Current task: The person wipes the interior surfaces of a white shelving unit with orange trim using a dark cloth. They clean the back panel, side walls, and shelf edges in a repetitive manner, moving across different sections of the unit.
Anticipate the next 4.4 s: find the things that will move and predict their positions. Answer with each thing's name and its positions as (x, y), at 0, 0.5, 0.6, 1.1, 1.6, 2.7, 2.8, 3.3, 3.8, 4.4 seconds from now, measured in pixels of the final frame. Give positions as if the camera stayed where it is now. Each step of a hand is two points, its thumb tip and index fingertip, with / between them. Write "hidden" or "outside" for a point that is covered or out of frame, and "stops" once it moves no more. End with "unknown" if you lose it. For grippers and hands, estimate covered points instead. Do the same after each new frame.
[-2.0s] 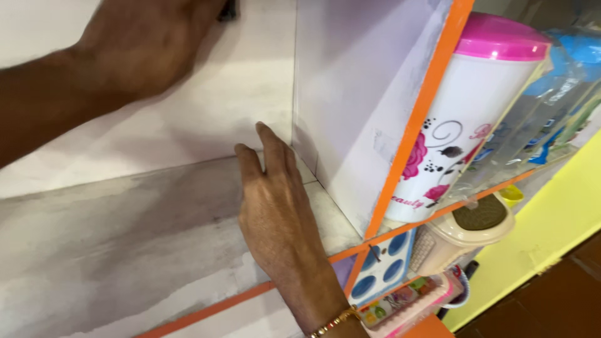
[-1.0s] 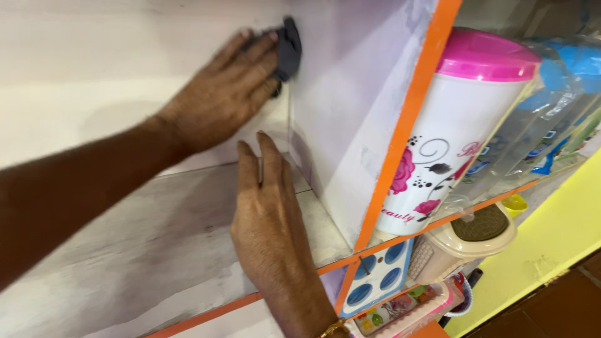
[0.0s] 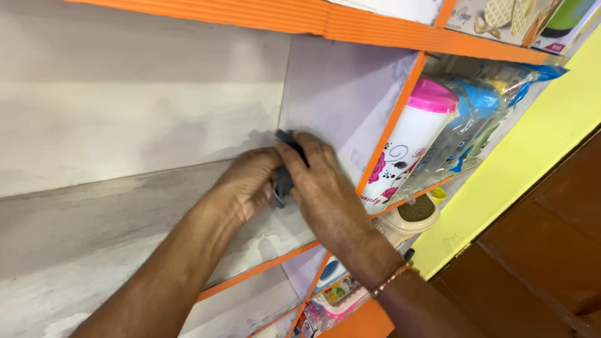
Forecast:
dark grey cloth: (288, 163) (301, 81) (295, 121) (320, 97) (326, 91) (302, 51) (279, 119) (272, 125) (264, 140) (274, 174)
left hand: (284, 151)/(295, 151) (264, 169)/(281, 150) (255, 182)/(274, 165) (258, 201)/(278, 195) (241, 191)/(263, 184) (223, 192)/(243, 191) (224, 191)/(242, 192) (224, 189)/(243, 186) (226, 191)/(248, 187) (240, 200)/(249, 201)
right hand: (308, 189)/(282, 141) (308, 144)/(305, 88) (295, 183)/(296, 127) (357, 141)/(346, 108) (339, 129)/(326, 101) (322, 95)/(311, 54) (291, 157)/(279, 127) (286, 155)/(280, 136) (280, 163)/(272, 137) (298, 200)/(290, 183)

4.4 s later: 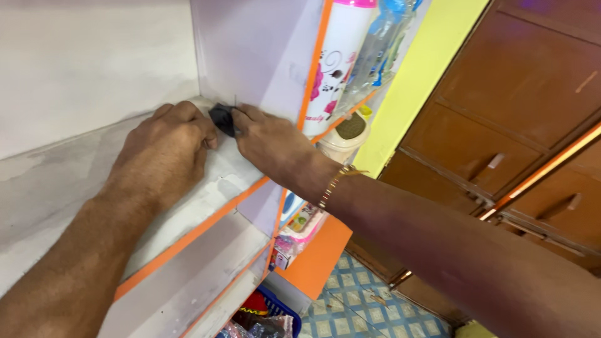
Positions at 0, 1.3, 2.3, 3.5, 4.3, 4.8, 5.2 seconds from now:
dark grey cloth: (224, 119) (242, 155) (230, 159) (232, 153) (204, 172) (239, 144) (193, 145)
left hand: (199, 152)/(209, 151) (211, 150)/(209, 147) (193, 166)/(206, 151) (185, 190)/(201, 171) (145, 191)/(163, 179) (145, 196)/(160, 183) (140, 192)/(152, 181)
right hand: (257, 140)/(244, 125) (276, 165)/(255, 129) (249, 171)/(251, 142) (246, 182)/(237, 146) (237, 190)/(225, 177) (251, 163)/(228, 141) (216, 157)/(200, 136)

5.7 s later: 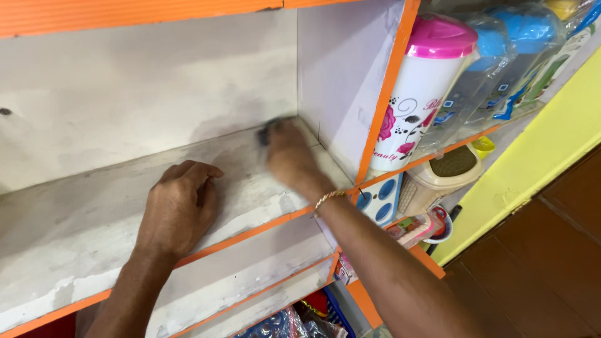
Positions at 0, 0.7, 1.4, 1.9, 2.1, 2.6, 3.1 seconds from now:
dark grey cloth: (270, 132) (284, 124) (238, 144) (186, 150) (204, 148) (200, 167) (112, 191)
left hand: (207, 187)/(217, 176) (150, 198)/(163, 188) (149, 195)/(160, 189) (115, 193)/(125, 151) (109, 194)/(119, 145) (98, 196)/(101, 141) (157, 195)/(141, 171)
right hand: (271, 147)/(267, 132) (292, 135)/(288, 122) (260, 151)/(242, 137) (210, 159)/(188, 148) (220, 163)/(203, 147) (212, 186)/(203, 163) (199, 187)/(171, 161)

